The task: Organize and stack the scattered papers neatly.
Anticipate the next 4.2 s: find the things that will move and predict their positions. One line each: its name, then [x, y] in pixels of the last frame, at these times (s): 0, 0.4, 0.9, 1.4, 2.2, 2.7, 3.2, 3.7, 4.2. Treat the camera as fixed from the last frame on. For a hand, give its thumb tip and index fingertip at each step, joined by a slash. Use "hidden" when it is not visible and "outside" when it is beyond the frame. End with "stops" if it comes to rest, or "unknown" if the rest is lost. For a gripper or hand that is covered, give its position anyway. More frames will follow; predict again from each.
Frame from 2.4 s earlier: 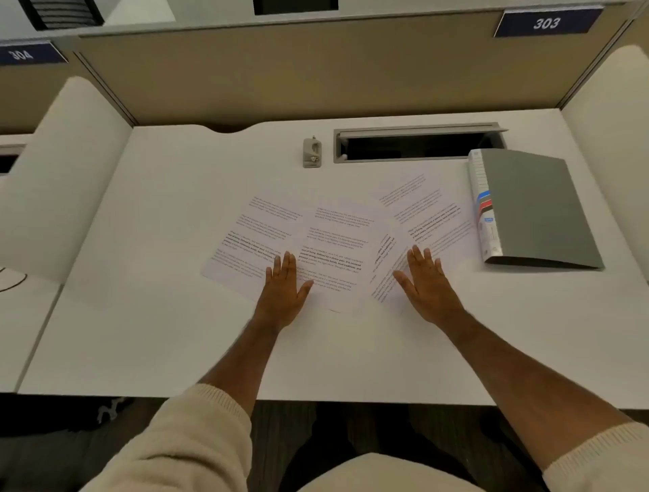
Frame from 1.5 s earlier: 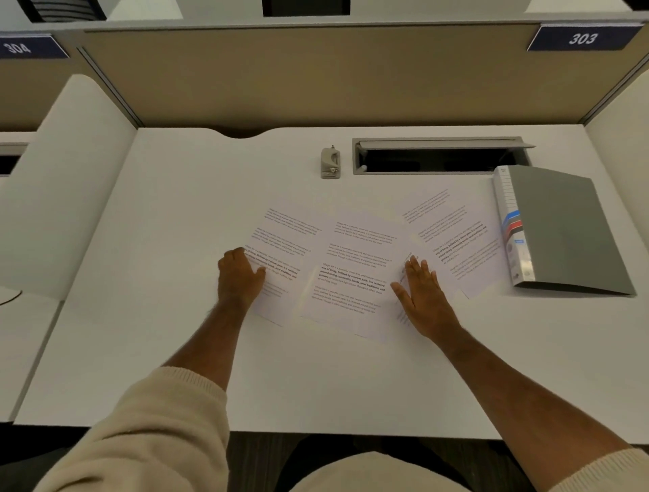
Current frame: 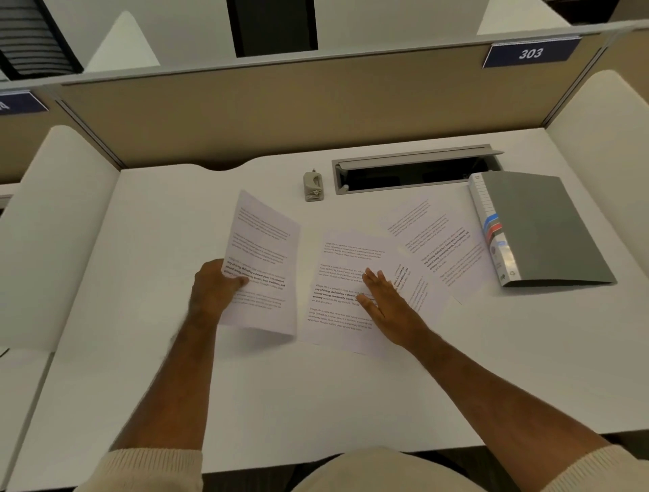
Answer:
printed paper sheet: [261, 266] [311, 250] [372, 282] [416, 286] [426, 291] [427, 296] [415, 297] [385, 346] hidden
printed paper sheet: [347, 288] [347, 288] [347, 288] [347, 288] [345, 286] [337, 269] [361, 267] [358, 267] [343, 244]
left hand: [247, 278]/[237, 269] [292, 268]/[283, 254] [352, 288]/[345, 280] [337, 297]/[297, 294] [328, 303]/[309, 303] [313, 286]/[303, 281] [336, 283]/[321, 273] [337, 295]/[323, 276] [315, 271]/[310, 250]
right hand: [361, 299]/[366, 273] [365, 279]/[372, 264] [399, 283]/[401, 271] [441, 286]/[442, 273] [451, 289]/[454, 276] [450, 293]/[453, 278] [422, 284]/[426, 261] [400, 260]/[403, 242] [372, 257]/[375, 240]

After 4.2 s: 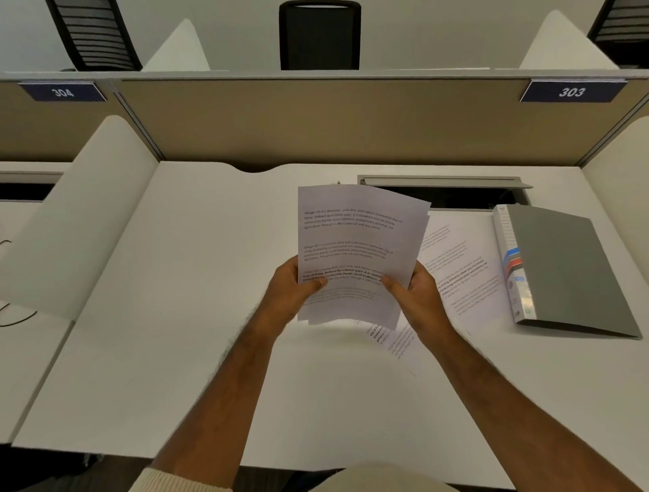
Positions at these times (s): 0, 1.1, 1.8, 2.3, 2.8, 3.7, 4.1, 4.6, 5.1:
printed paper sheet: [356, 258] [345, 277] [316, 298] [302, 311] [289, 314] [300, 322] [283, 287] [295, 287] hidden
printed paper sheet: [393, 338] [393, 338] [393, 338] [394, 304] [384, 286] [322, 289] [323, 293] [335, 290] [343, 282]
left hand: [326, 280]/[323, 259] [320, 292]/[318, 276] [296, 313]/[290, 301] [281, 324]/[277, 313] [271, 326]/[266, 317] [284, 305]/[298, 308] [308, 317]/[301, 305] [315, 317]/[302, 296] [323, 296]/[314, 271]
right hand: [383, 275]/[389, 258] [368, 289]/[372, 273] [401, 338]/[399, 319] [410, 366]/[410, 325] [410, 334]/[412, 318] [332, 340]/[339, 319] [326, 350]/[332, 324] [370, 301]/[381, 291] [376, 282]/[372, 297]

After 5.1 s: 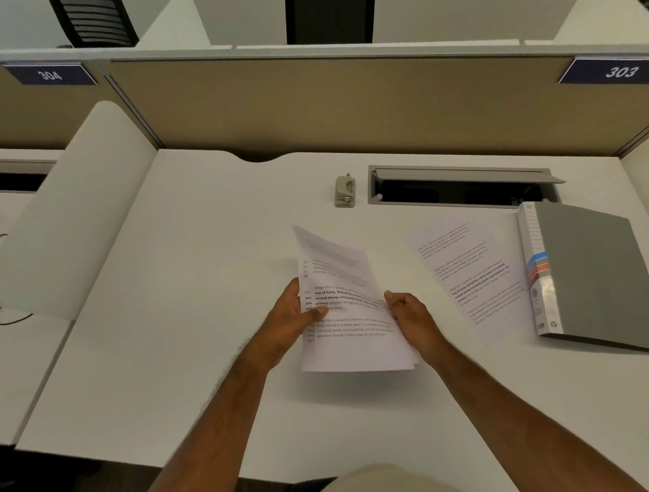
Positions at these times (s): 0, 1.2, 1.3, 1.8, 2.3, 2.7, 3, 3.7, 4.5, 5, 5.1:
printed paper sheet: [351, 303] [385, 247] [390, 243] [393, 262] [398, 258] [395, 247] [393, 239] [495, 343] [436, 373] [402, 364] [398, 364]
printed paper sheet: [472, 275] [472, 275] [472, 275] [472, 275] [472, 275] [472, 275] [472, 275] [472, 275] [473, 279] [451, 293] [450, 292]
left hand: [329, 309]/[320, 279] [328, 266]/[331, 252] [330, 264]/[333, 252] [345, 272]/[347, 251] [346, 272]/[347, 252] [344, 281]/[347, 261] [342, 285]/[343, 267] [352, 303]/[350, 287] [343, 331]/[335, 313] [328, 329]/[320, 313] [327, 330]/[318, 313]
right hand: [387, 290]/[382, 305] [397, 262]/[403, 244] [400, 259]/[405, 243] [391, 273]/[398, 253] [388, 278]/[392, 260] [391, 281]/[397, 264] [390, 285]/[396, 269] [413, 302]/[410, 291] [457, 351]/[473, 321] [421, 359]/[431, 325] [425, 352]/[436, 319]

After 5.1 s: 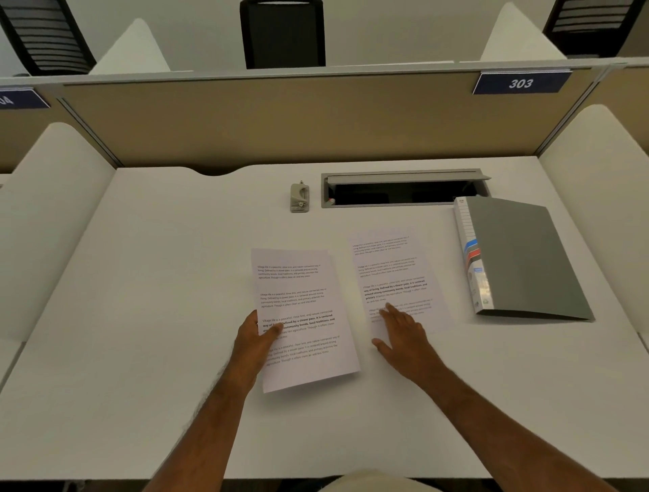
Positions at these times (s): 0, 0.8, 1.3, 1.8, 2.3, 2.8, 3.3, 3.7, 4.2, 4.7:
printed paper sheet: [301, 315] [297, 317] [297, 327] [273, 291] [284, 279] [286, 249] hidden hidden hidden hidden
printed paper sheet: [394, 280] [377, 277] [326, 296] [314, 316] [324, 312] [341, 263] [336, 276] [337, 276] [334, 284] [330, 283]
left hand: [281, 323]/[273, 309] [278, 324]/[273, 311] [292, 323]/[285, 312] [281, 309]/[295, 311] [298, 317]/[293, 303] [306, 286]/[309, 273] [306, 270]/[308, 259] [305, 267]/[307, 257] [305, 271]/[308, 261] [305, 278]/[307, 261]
right hand: [374, 337]/[384, 306] [372, 317]/[383, 296] [324, 334]/[333, 311] [307, 369]/[317, 330] [357, 319]/[378, 298] [372, 267]/[381, 255] [363, 270]/[374, 248] [365, 268]/[376, 248] [359, 279]/[369, 258] [358, 280]/[361, 263]

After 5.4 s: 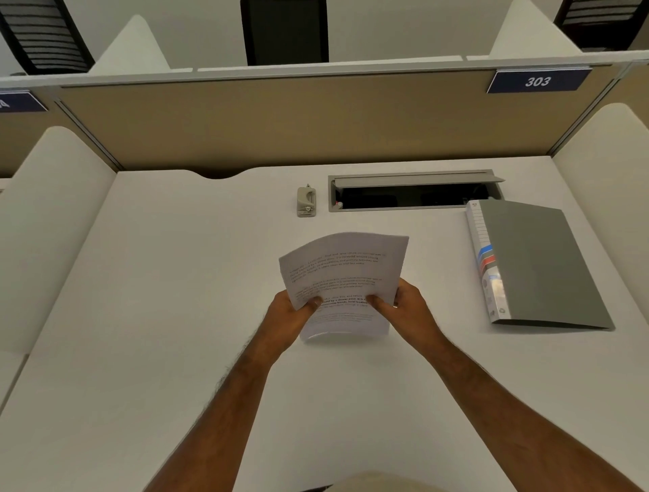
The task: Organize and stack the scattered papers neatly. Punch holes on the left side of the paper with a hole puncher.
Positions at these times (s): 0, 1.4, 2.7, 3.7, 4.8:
printed paper sheet: [345, 286] [358, 255] [362, 251] [369, 304] [362, 326]
small grey hole punch: [306, 201] [306, 201] [303, 201] [305, 298] [311, 332]
left hand: [319, 295]/[319, 281] [301, 208]/[297, 207] [296, 194]/[296, 193] [298, 295]/[296, 291] [305, 327]/[303, 322]
right hand: [369, 296]/[369, 281] [377, 259]/[382, 250] [382, 257]/[386, 247] [390, 310]/[396, 298] [383, 331]/[390, 320]

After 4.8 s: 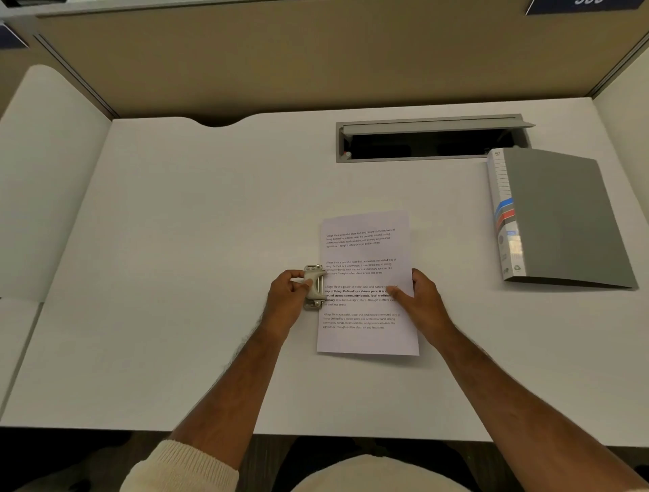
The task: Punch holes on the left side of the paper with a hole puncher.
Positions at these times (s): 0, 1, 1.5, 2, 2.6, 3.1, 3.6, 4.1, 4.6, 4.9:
left hand: [309, 281]/[306, 276] [302, 263]/[299, 265] [303, 248]/[300, 253] [296, 254]/[302, 252] [295, 257]/[303, 250] [294, 253]/[300, 247] [302, 247]/[302, 247] [298, 257]/[297, 262] [307, 278]/[306, 286] [308, 278]/[308, 280]

